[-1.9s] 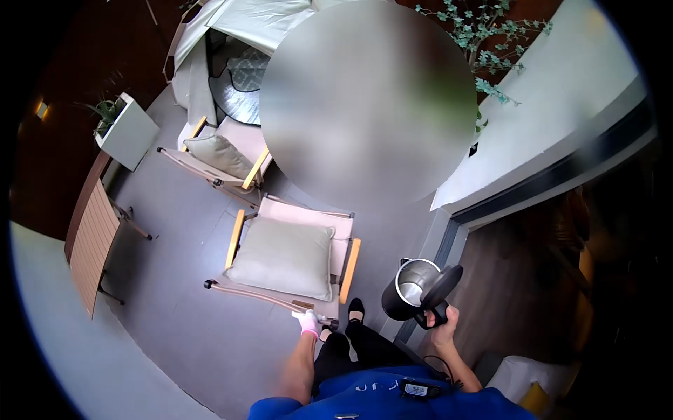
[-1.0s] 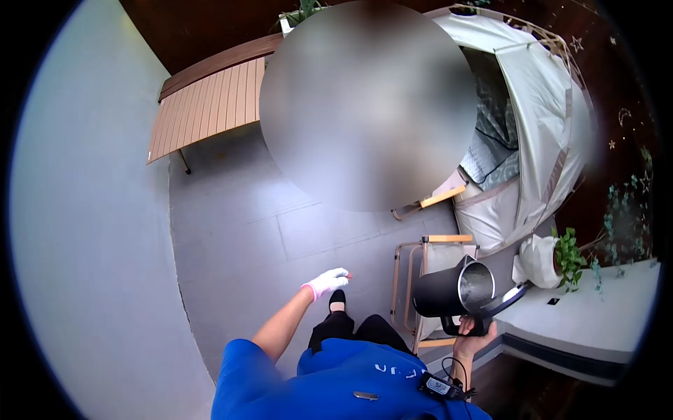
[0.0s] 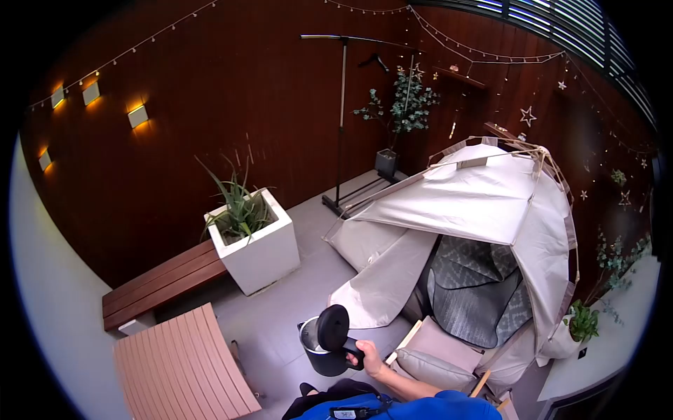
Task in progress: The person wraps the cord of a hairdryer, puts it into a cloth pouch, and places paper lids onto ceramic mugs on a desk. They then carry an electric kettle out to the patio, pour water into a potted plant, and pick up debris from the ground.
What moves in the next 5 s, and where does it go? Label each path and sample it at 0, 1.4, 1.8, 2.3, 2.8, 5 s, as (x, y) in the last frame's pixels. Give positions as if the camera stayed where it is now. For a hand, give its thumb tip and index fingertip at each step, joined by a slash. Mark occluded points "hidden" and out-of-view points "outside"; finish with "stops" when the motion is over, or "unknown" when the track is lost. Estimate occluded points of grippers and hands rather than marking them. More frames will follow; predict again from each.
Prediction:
black electric kettle: hidden (254, 192) (241, 189) (244, 184) (262, 177) hidden

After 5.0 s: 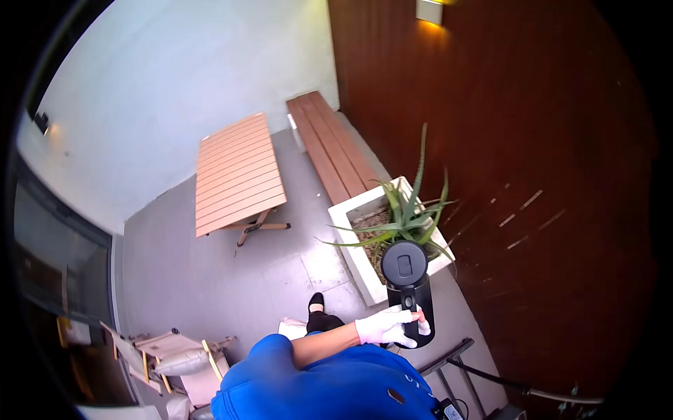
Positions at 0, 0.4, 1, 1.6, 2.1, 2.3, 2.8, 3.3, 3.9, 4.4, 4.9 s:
black electric kettle: hidden hidden (211, 226) (207, 209) (221, 214) (221, 233) (221, 259) (239, 272) (250, 271) (265, 305) (221, 301)
black clothes hanger: hidden hidden (222, 196) (208, 204) (204, 237) (212, 267) (219, 304) (243, 304) (271, 303) (294, 314) (240, 299)

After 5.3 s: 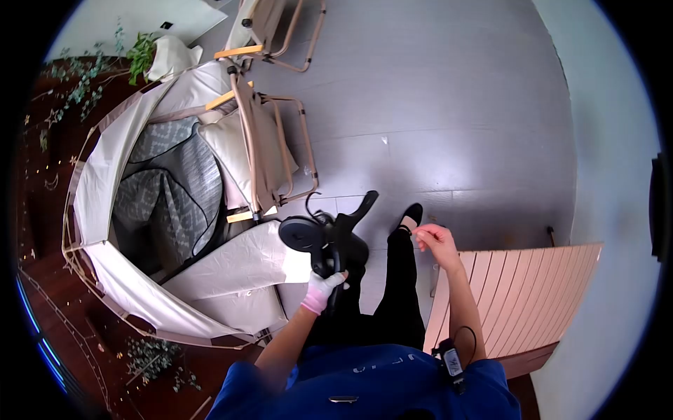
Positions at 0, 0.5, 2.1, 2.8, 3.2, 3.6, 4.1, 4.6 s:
black electric kettle: (328, 247) (336, 224) hidden hidden (343, 222) (349, 230) stops
black clothes hanger: (341, 231) (350, 212) hidden hidden (359, 219) (364, 229) stops
clear plastic scrap: (385, 141) (385, 141) (385, 141) (384, 138) (396, 159) (405, 164) (414, 184) (424, 205)
small brown scrap: (433, 217) (433, 217) (433, 217) (433, 217) (433, 217) (433, 217) (433, 218) (448, 215)
left hand: (345, 274)/(341, 267) (351, 246)/(349, 242) unknown
right hand: (420, 232)/(414, 232) (399, 165)/(398, 175) (304, 168)/(305, 169) (381, 142)/(385, 137) (396, 162)/(397, 162) (411, 167)/(413, 170) (430, 216)/(428, 218) (419, 208)/(417, 209)

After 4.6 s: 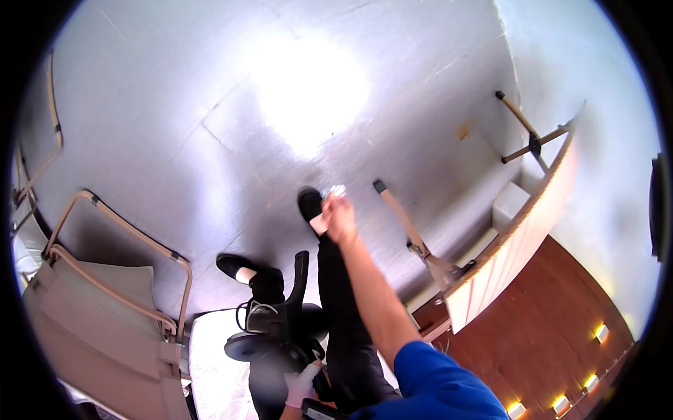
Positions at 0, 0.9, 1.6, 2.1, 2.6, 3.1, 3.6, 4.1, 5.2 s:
black electric kettle: (278, 331) hidden hidden hidden hidden outside outside outside hidden
black clothes hanger: (293, 310) hidden hidden hidden hidden outside outside outside hidden

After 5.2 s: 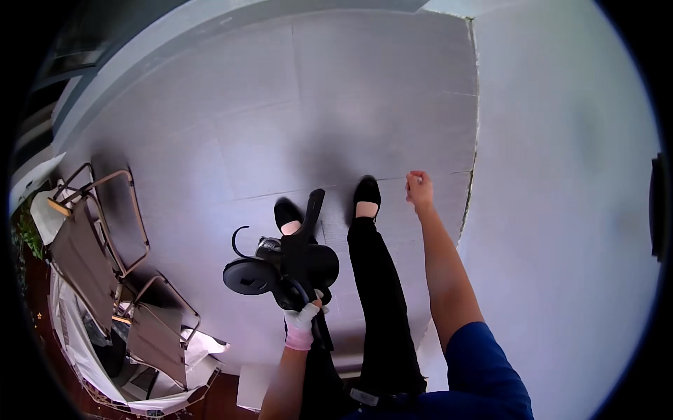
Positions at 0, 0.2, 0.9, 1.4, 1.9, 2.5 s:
black electric kettle: (292, 267) (290, 243) (241, 309) (135, 402) hidden hidden
black clothes hanger: (296, 250) (288, 232) (262, 303) (129, 398) hidden hidden
left hand: (317, 304)/(311, 290) (310, 282)/(304, 270) (288, 338)/(285, 331) outside unknown
right hand: (408, 175)/(411, 174) (396, 149)/(404, 150) (411, 218)/(411, 220) (288, 279)/(300, 283) unknown

